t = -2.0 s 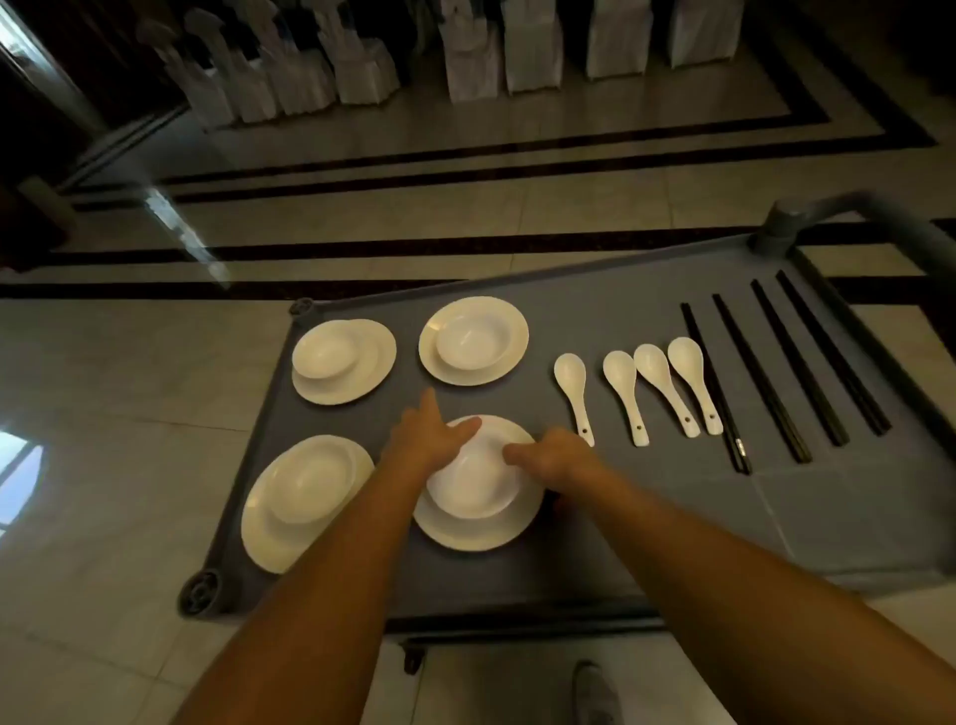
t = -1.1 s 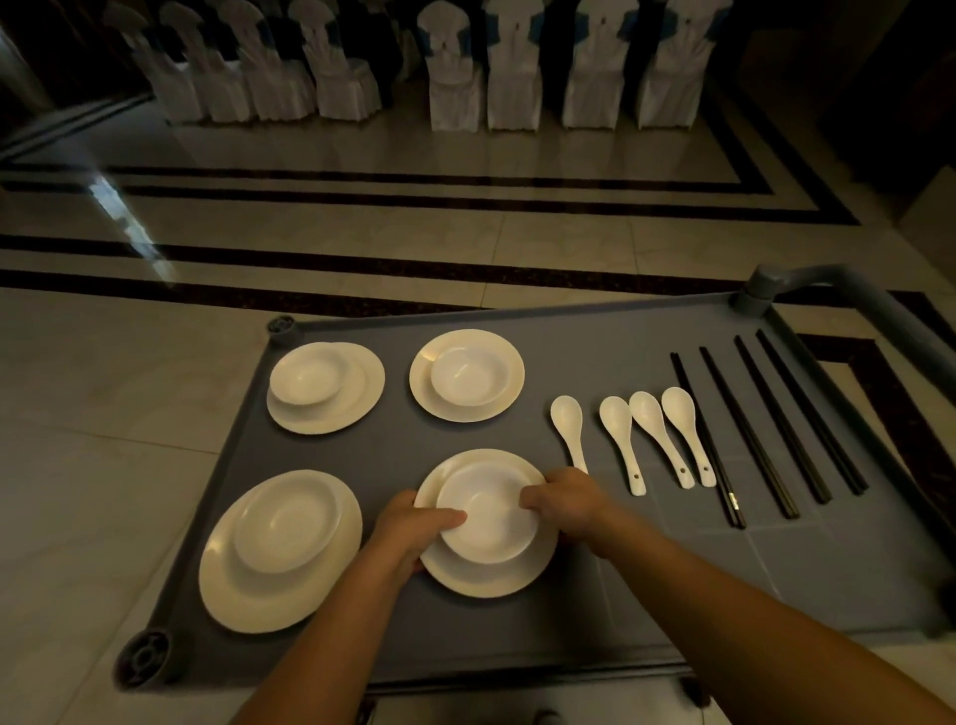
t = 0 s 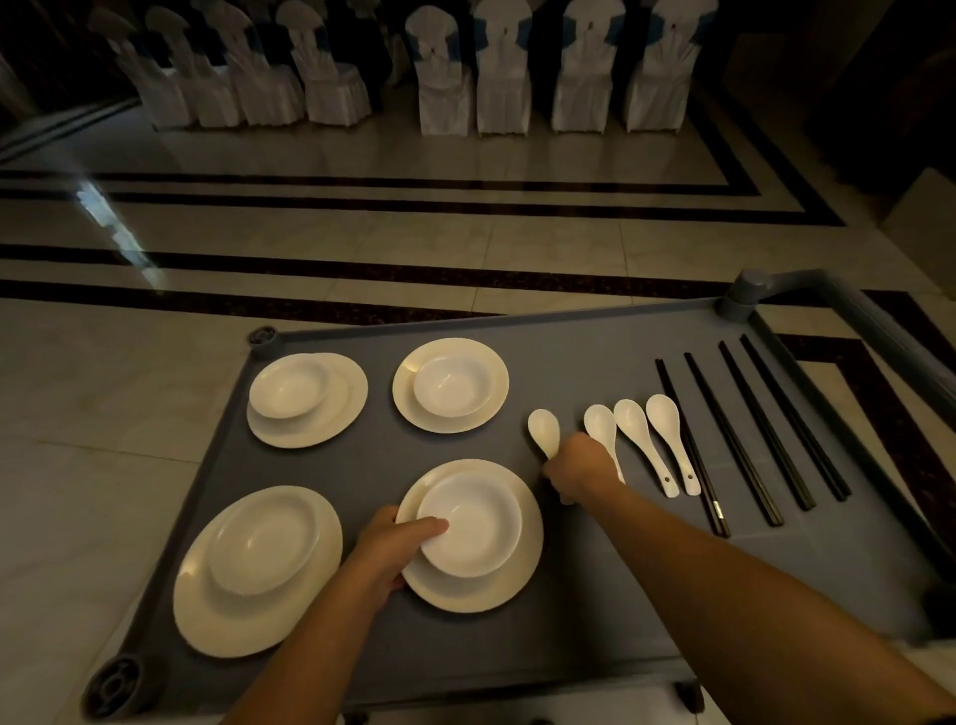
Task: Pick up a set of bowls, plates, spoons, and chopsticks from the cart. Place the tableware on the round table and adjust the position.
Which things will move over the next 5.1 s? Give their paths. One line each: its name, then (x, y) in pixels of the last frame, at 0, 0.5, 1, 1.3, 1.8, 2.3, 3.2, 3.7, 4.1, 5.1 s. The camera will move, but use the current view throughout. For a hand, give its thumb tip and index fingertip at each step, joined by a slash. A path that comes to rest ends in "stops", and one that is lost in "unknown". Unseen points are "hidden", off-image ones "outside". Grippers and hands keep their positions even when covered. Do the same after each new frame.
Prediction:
white plate: (471, 540) (467, 540) (467, 542) (468, 540) (469, 541) (469, 540) (472, 545) (469, 509) (479, 498) hidden
small white bowl: (469, 525) (464, 525) (463, 527) (465, 525) (466, 526) (465, 524) (469, 527) (468, 486) (471, 472) hidden
white ceramic spoon: (548, 442) (695, 409) (693, 432) (692, 436) (688, 436) (721, 383) (513, 477) (520, 432) (505, 412) hidden
pair of black chopsticks: (693, 448) (693, 448) (693, 448) (714, 451) (725, 458) (721, 406) (529, 503) (536, 462) (535, 436) hidden
left hand: (447, 522)/(422, 515) (443, 525)/(419, 516) (442, 528)/(418, 518) (442, 529)/(418, 518) (443, 531)/(416, 516) (445, 530)/(414, 514) (443, 539)/(416, 517) (441, 498)/(416, 471) (443, 493)/(415, 473) unknown
right hand: (553, 474)/(564, 471) (683, 425)/(692, 446) (690, 460)/(699, 467) (703, 463)/(715, 470) (705, 466)/(718, 470) (706, 407)/(701, 420) (490, 514)/(523, 513) (491, 463)/(518, 469) (487, 449)/(508, 446) unknown

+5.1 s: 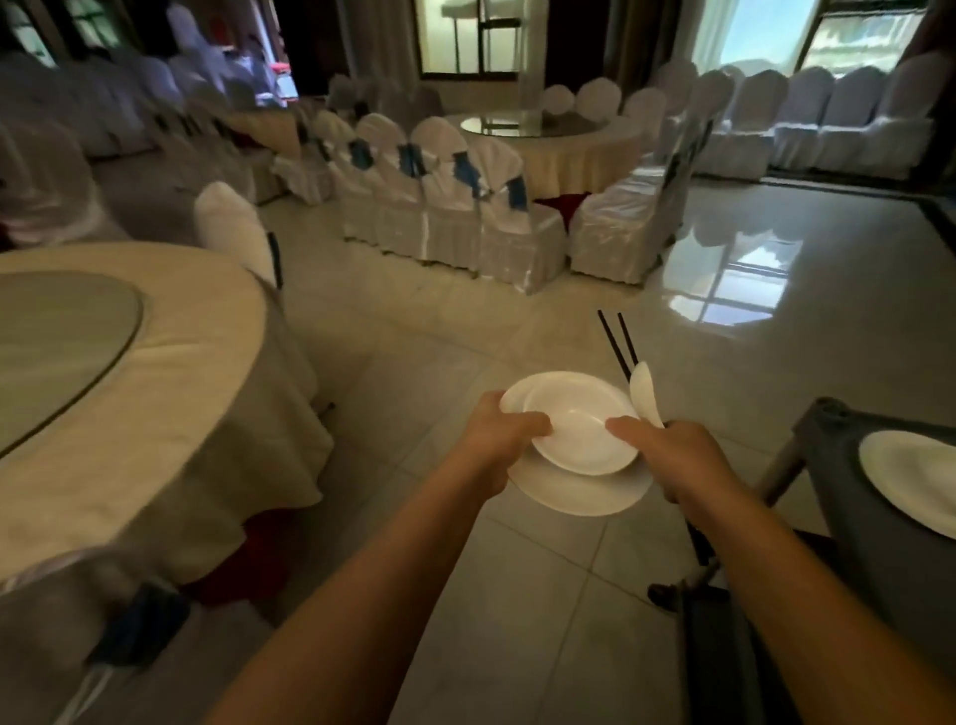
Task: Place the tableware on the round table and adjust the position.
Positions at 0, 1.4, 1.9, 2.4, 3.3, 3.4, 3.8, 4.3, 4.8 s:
white plate: (578, 448) outside outside outside outside outside stops
small white bowl: (581, 425) outside outside outside outside outside stops
white ceramic spoon: (645, 396) outside outside outside outside outside outside outside outside
pair of black chopsticks: (659, 426) outside outside outside outside outside outside outside outside
left hand: (550, 426)/(526, 396) outside outside outside outside outside outside outside outside
right hand: (612, 421)/(624, 436) outside outside outside outside outside outside outside outside

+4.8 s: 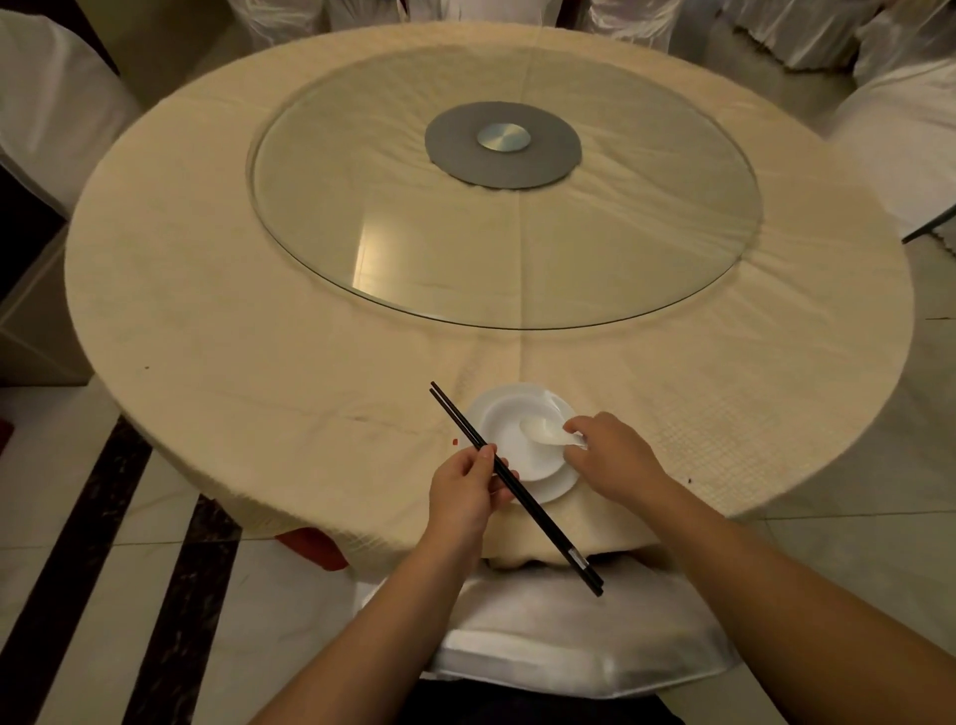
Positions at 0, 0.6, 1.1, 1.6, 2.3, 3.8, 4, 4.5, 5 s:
white ceramic spoon: (551, 435) (531, 436) (558, 439) (558, 439) (558, 439) (558, 439) (558, 439) hidden hidden
pair of black chopsticks: (515, 487) (523, 493) (533, 463) (605, 450) (575, 459) (566, 459) (566, 459) hidden hidden
left hand: (489, 449)/(505, 463) (495, 453)/(510, 465) (507, 426)/(519, 435) (589, 402)/(600, 416) (453, 453)/(454, 454) (509, 426)/(497, 407) (552, 397)/(536, 366) (739, 422)/(709, 358) outside
right hand: (568, 445)/(566, 420) (560, 444)/(542, 418) (588, 502)/(585, 527) (608, 534)/(603, 542) (569, 519)/(570, 518) (612, 499)/(627, 521) (651, 438)/(662, 450) outside unknown

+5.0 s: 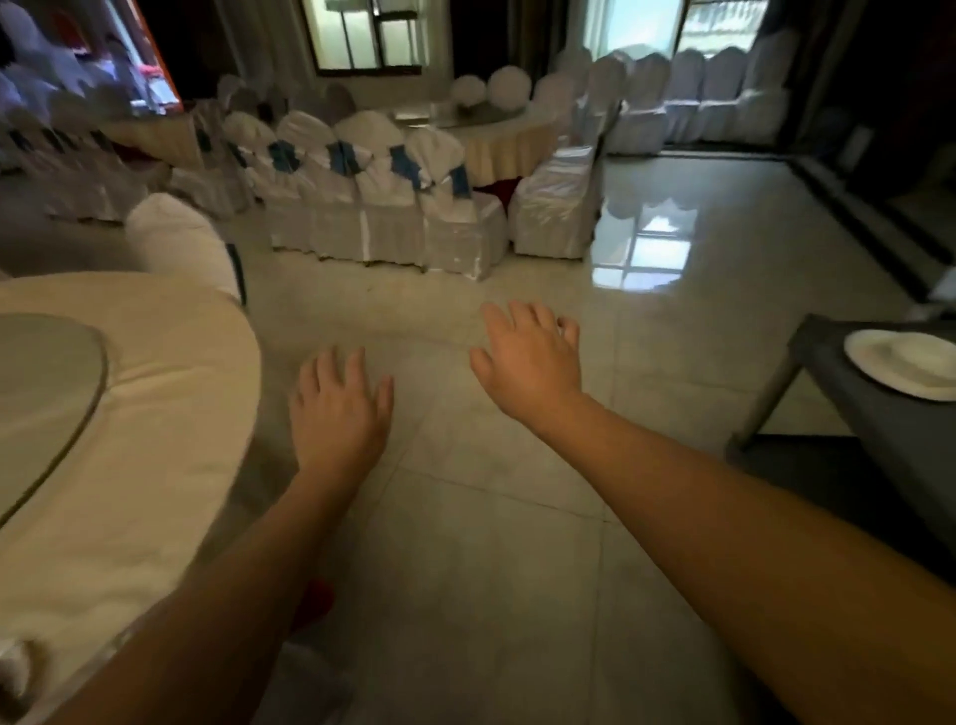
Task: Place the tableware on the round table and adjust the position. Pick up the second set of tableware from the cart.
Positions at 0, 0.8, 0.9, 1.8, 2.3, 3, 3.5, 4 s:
white plate: (905, 366) (905, 366) (905, 366) (905, 366) (894, 361) (955, 417) outside outside
small white bowl: (922, 356) (922, 356) (922, 356) (922, 356) (924, 357) outside outside outside
left hand: (386, 379)/(354, 354) (663, 289)/(655, 265) (704, 294)/(702, 268) outside (920, 340)/(899, 320) outside outside outside
right hand: (479, 344)/(488, 303) (787, 296)/(825, 276) (841, 301)/(889, 284) outside outside outside outside outside

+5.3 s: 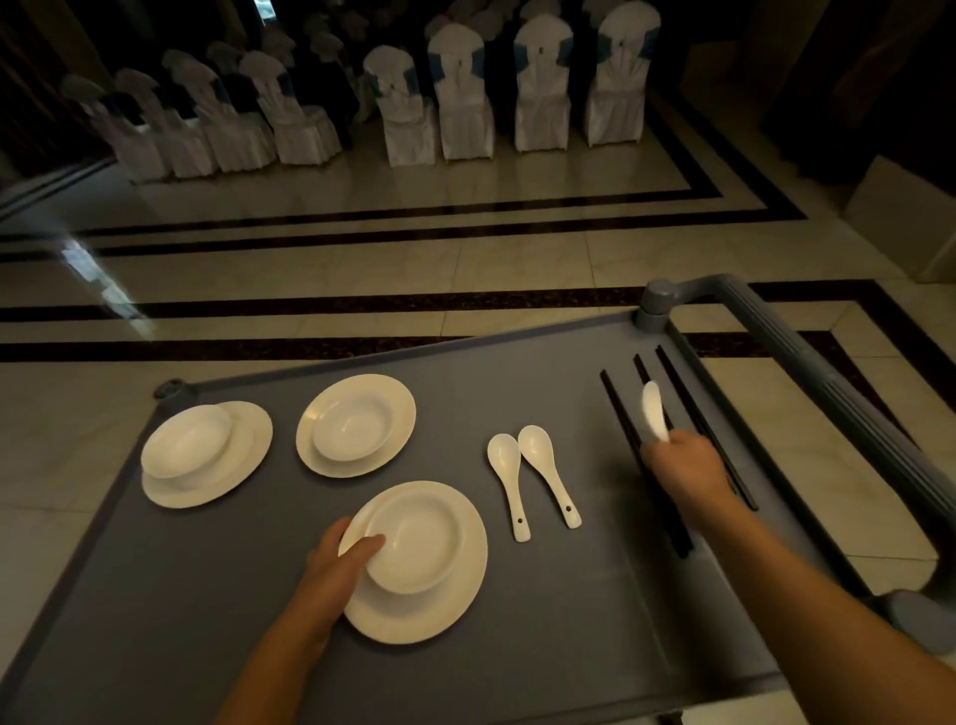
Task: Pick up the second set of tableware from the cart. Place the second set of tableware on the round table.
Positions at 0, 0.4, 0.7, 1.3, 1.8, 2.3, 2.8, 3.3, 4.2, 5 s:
white plate: (414, 565) (412, 567) (413, 566) (417, 564) (414, 565) (411, 572) (430, 584) (645, 706) hidden hidden
small white bowl: (411, 543) (411, 543) (411, 542) (415, 540) (414, 540) (414, 544) (436, 554) (667, 677) hidden hidden
white ceramic spoon: (654, 413) (697, 429) (682, 427) (622, 375) (451, 481) (458, 498) (496, 515) (791, 694) hidden hidden
pair of black chopsticks: (707, 428) (707, 428) (699, 416) (598, 392) (404, 508) (342, 539) (291, 561) outside hidden hidden
left hand: (379, 535)/(364, 517) (377, 536)/(359, 517) (378, 535)/(357, 517) (381, 535)/(356, 516) (379, 536)/(360, 519) (376, 545)/(362, 525) (402, 541)/(393, 513) (618, 632)/(615, 588) unknown
right hand: (654, 451)/(654, 457) (709, 458)/(725, 465) (707, 449)/(717, 454) (608, 395)/(606, 403) (427, 513)/(459, 527) (432, 544)/(460, 537) (451, 555)/(479, 542) (699, 704)/(726, 701) unknown

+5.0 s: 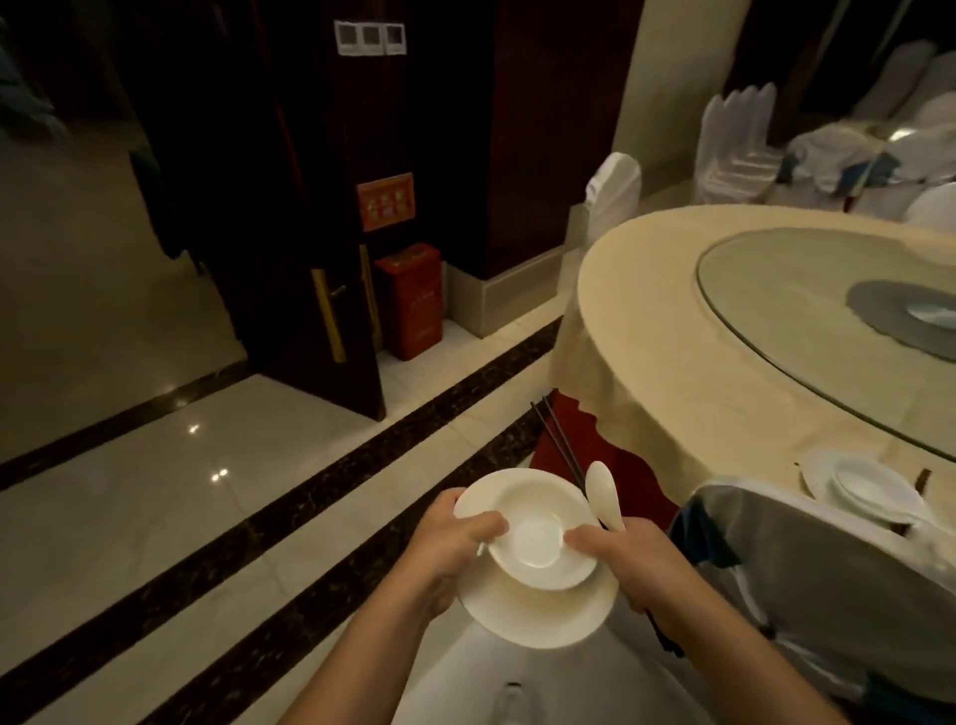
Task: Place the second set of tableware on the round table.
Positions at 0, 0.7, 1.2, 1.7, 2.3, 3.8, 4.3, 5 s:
white plate: (536, 562) (551, 343) (513, 246) (563, 195) (600, 157) (656, 195) (659, 211) (656, 211)
small white bowl: (542, 532) (558, 336) (521, 243) (571, 193) (610, 156) (661, 203) (661, 220) (659, 211)
white ceramic spoon: (605, 498) (599, 322) (554, 236) (598, 192) (634, 159) (661, 211) (664, 227) (670, 213)
pair of black chopsticks: (606, 523) (598, 323) (550, 245) (594, 198) (626, 166) (654, 212) (657, 228) (664, 214)
left hand: (503, 517)/(485, 495) (536, 325)/(528, 318) (508, 233)/(508, 231) (562, 185)/(561, 182) (610, 152)/(615, 153) (667, 201)/(678, 211) (668, 218)/(687, 225) (684, 213)/(687, 222)
right hand: (565, 532)/(579, 532) (573, 337)/(574, 345) (530, 244)/(533, 254) (580, 195)/(581, 205) (615, 165)/(615, 175) (655, 209)/(653, 217) (658, 222)/(656, 233) (664, 210)/(663, 217)

